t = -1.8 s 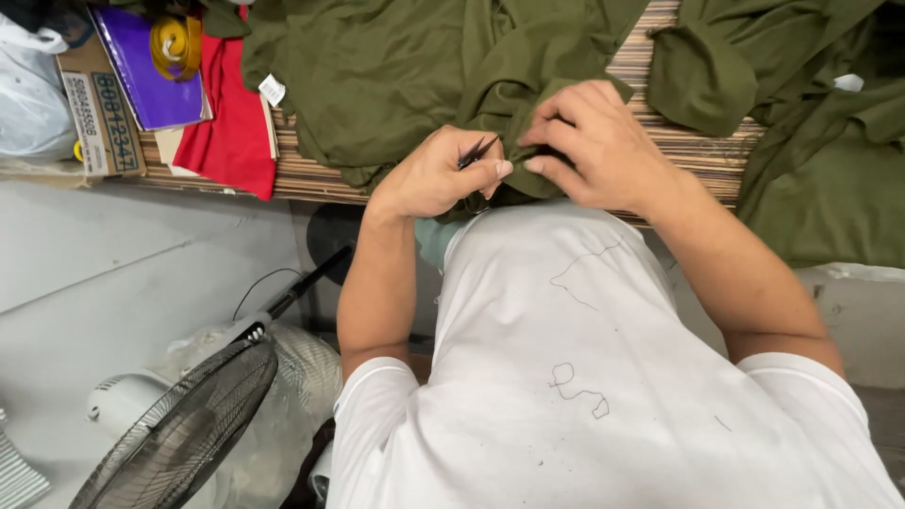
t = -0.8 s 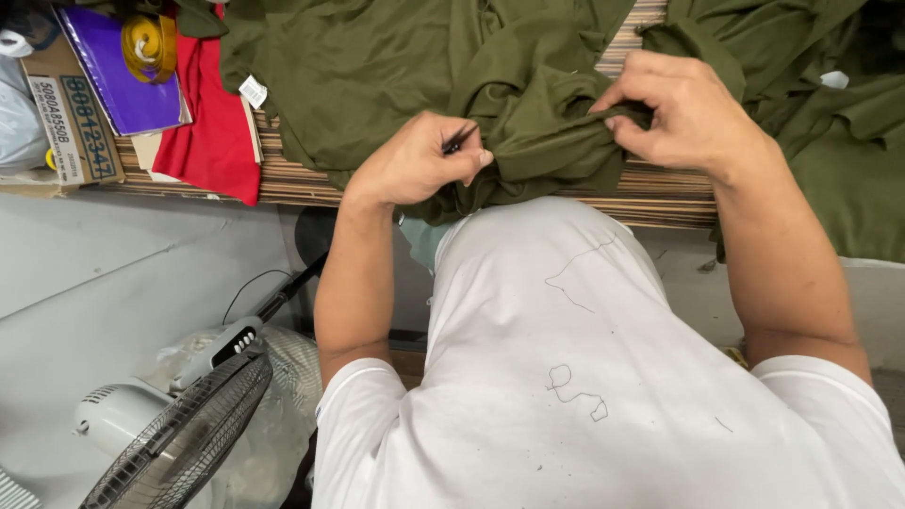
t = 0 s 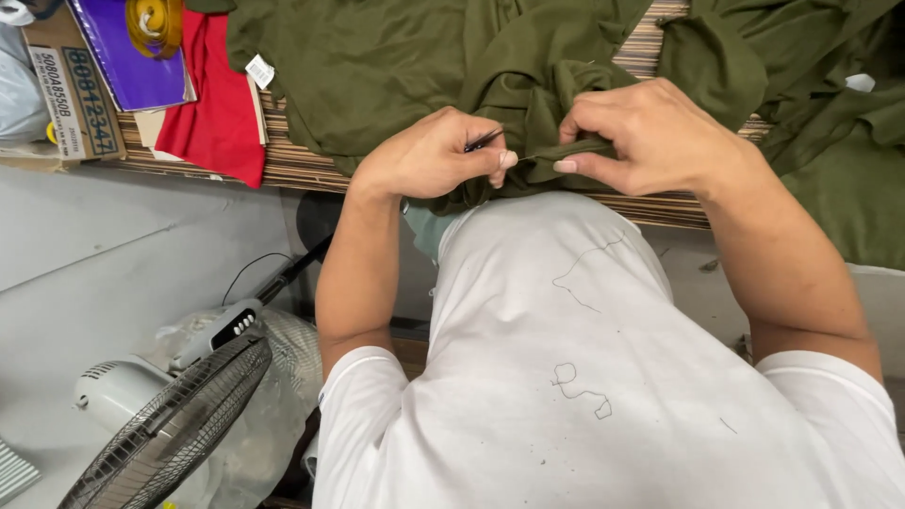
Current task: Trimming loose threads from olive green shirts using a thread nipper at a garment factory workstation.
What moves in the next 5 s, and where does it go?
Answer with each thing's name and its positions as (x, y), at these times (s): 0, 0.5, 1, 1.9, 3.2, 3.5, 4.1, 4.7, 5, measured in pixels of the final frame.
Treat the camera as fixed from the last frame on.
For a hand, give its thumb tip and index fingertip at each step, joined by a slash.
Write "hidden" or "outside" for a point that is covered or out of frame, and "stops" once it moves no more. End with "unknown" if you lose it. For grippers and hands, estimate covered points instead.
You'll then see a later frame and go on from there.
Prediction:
olive green shirt: (431, 78) (431, 79) (409, 82) (456, 86) (456, 86) (456, 86) (447, 73) (437, 83) (442, 82)
thread nipper with blue handle: (477, 143) (470, 145) (464, 91) (394, 100) (521, 150) (573, 76) (537, 101) (501, 119) (513, 147)
left hand: (515, 159)/(491, 179) (503, 162)/(477, 178) (478, 57)/(495, 73) (407, 50)/(420, 63) (537, 137)/(540, 138) (593, 70)/(616, 63) (572, 108)/(572, 102) (525, 116)/(530, 108) (545, 144)/(547, 140)
right hand: (563, 164)/(573, 143) (610, 136)/(619, 138) (573, 120)/(569, 119) (595, 97)/(596, 54) (708, 221)/(698, 231) (702, 318)/(694, 298) (606, 135)/(617, 104) (569, 131)/(574, 103) (625, 106)/(632, 93)

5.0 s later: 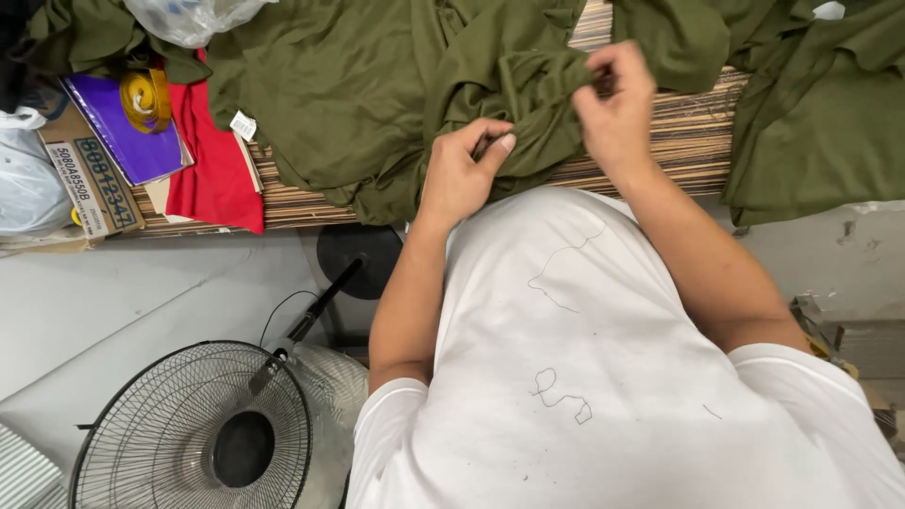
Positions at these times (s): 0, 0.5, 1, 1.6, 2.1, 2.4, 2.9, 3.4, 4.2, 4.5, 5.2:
olive green shirt: (407, 99) (429, 112) (409, 107) (410, 111) (413, 109) (401, 108) (404, 108) (409, 115) stops
thread nipper with blue handle: (479, 147) (430, 195) (461, 191) (502, 186) (450, 158) (438, 150) (458, 155) (504, 155) (549, 167) stops
left hand: (509, 139)/(513, 134) (446, 169)/(448, 158) (541, 170)/(540, 176) (519, 159)/(533, 148) (471, 141)/(479, 138) (464, 132)/(473, 137) (464, 148)/(460, 103) (520, 145)/(518, 126) (550, 183)/(540, 137) stops
right hand: (585, 86)/(588, 71) (654, 94)/(650, 54) (603, 121)/(601, 106) (604, 137)/(591, 114) (609, 116)/(590, 78) (567, 109)/(554, 106) (573, 91)/(558, 102) (582, 119)/(570, 128) (572, 137)/(550, 125) (577, 136)/(548, 127) (575, 144)/(544, 126)

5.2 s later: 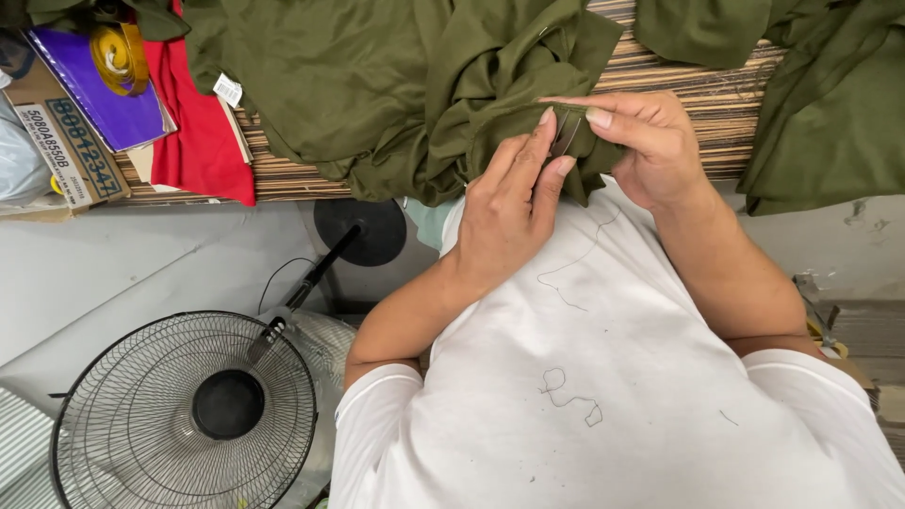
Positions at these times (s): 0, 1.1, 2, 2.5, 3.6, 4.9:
thread nipper with blue handle: (560, 144) (543, 146) (536, 161) (472, 195) (519, 172) (526, 171)
left hand: (563, 163)/(549, 118) (554, 158)/(541, 113) (562, 162)/(541, 130) (510, 168)/(485, 137) (546, 148)/(546, 143) (544, 164)/(542, 174)
right hand: (592, 122)/(559, 99) (577, 125)/(560, 120) (560, 134)/(560, 129) (562, 127)/(562, 115) (555, 142)/(552, 125) (568, 134)/(543, 129)

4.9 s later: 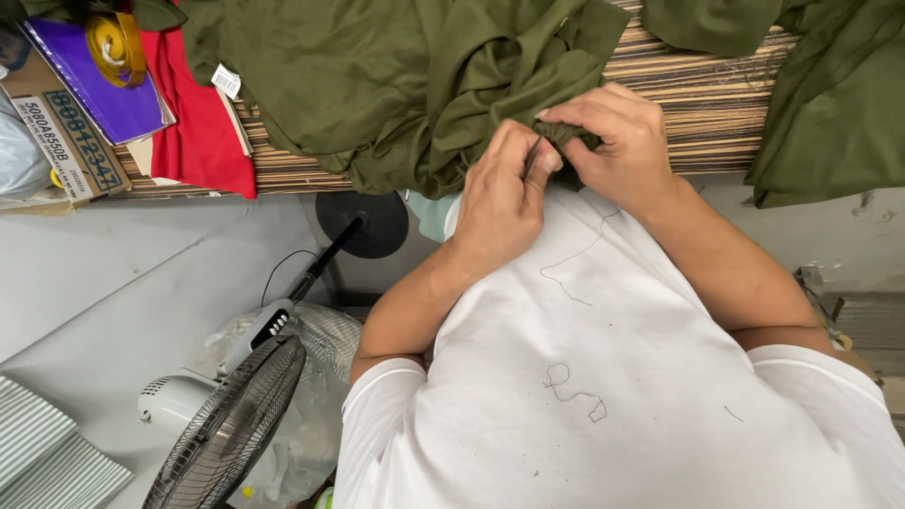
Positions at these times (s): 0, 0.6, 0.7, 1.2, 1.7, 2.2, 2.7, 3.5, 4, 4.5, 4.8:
thread nipper with blue handle: (529, 161) (535, 146) (542, 147) (507, 135) (532, 146) (518, 131) (545, 139) (518, 136) (491, 112) (491, 114) (399, 125)
left hand: (547, 153)/(545, 163) (557, 129)/(552, 107) (565, 123)/(559, 108) (535, 112)/(526, 116) (549, 121)/(542, 128) (551, 120)/(542, 138) (527, 142)/(536, 129) (531, 119)/(524, 125) (525, 109)/(523, 123) (516, 125)/(491, 106) (438, 126)/(434, 132)
right hand: (572, 123)/(547, 118) (546, 130)/(552, 108) (552, 126)/(553, 109) (548, 130)/(562, 109) (544, 129)/(557, 109) (560, 133)/(569, 125) (569, 135)/(576, 134) (560, 130)/(569, 127) (594, 114)/(581, 106) (658, 81)/(656, 82) (655, 111)/(648, 121)

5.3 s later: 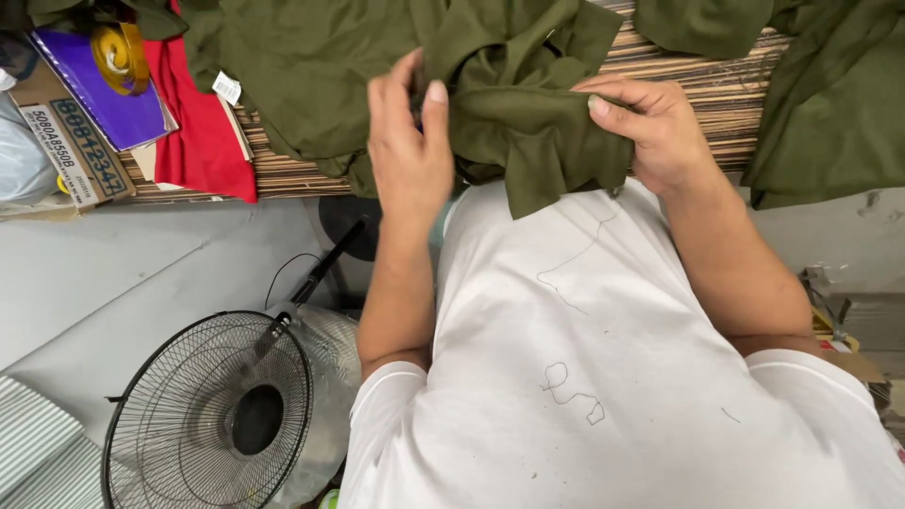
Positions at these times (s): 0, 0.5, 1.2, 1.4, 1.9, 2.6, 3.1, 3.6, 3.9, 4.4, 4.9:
olive green shirt: (431, 71) (416, 84) (413, 87) (413, 88) (410, 89) (409, 91) (407, 92) (417, 90) (412, 91) stops
thread nipper with blue handle: (417, 99) (557, 147) (555, 149) (554, 146) (549, 141) (548, 160) (544, 167) (495, 161) (547, 166) (514, 134) (490, 167)
left hand: (432, 90)/(417, 55) (565, 163)/(552, 110) (565, 165)/(549, 113) (562, 162)/(548, 112) (556, 158)/(543, 107) (567, 162)/(550, 116) (565, 165)/(548, 123) (536, 156)/(514, 113) (556, 165)/(569, 120) (547, 121)/(538, 129) (528, 153)/(526, 173)
right hand: (592, 108)/(577, 95) (600, 115)/(572, 106) (595, 123)/(569, 111) (594, 124)/(568, 111) (586, 127)/(565, 120) (565, 140)/(565, 136) (568, 141)/(566, 132) (584, 139)/(569, 114) (573, 162)/(575, 78) (566, 159)/(555, 104) (562, 130)/(544, 118)

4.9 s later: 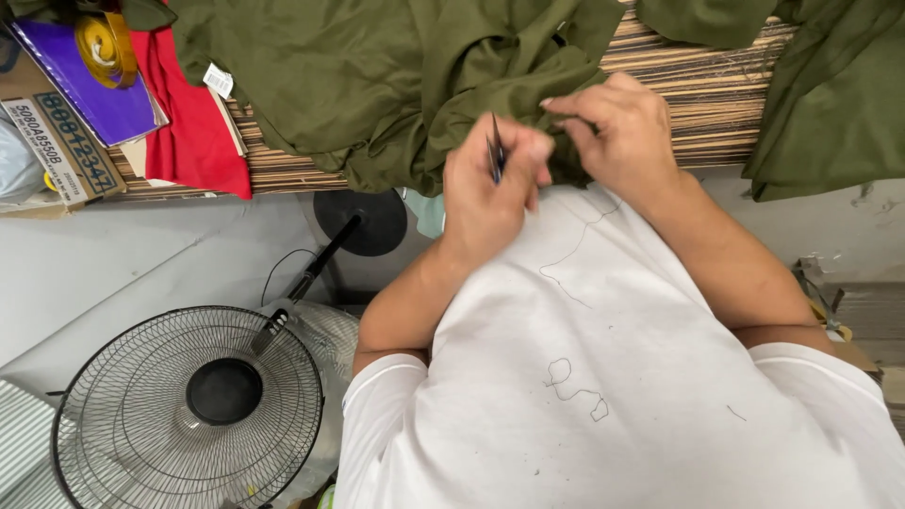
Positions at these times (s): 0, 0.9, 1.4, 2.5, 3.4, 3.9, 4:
thread nipper with blue handle: (496, 153) (457, 91) (555, 136) (556, 133) (507, 140) (476, 91) (477, 92)
left hand: (536, 138)/(533, 159) (495, 84)/(480, 110) (568, 144)/(556, 93) (568, 145)/(553, 104) (540, 117)/(536, 83) (507, 75)/(505, 89) (503, 74)/(505, 88)
right hand: (567, 117)/(549, 105) (607, 99)/(591, 90) (604, 92)/(568, 84) (599, 105)/(564, 93) (582, 115)/(554, 100) stops

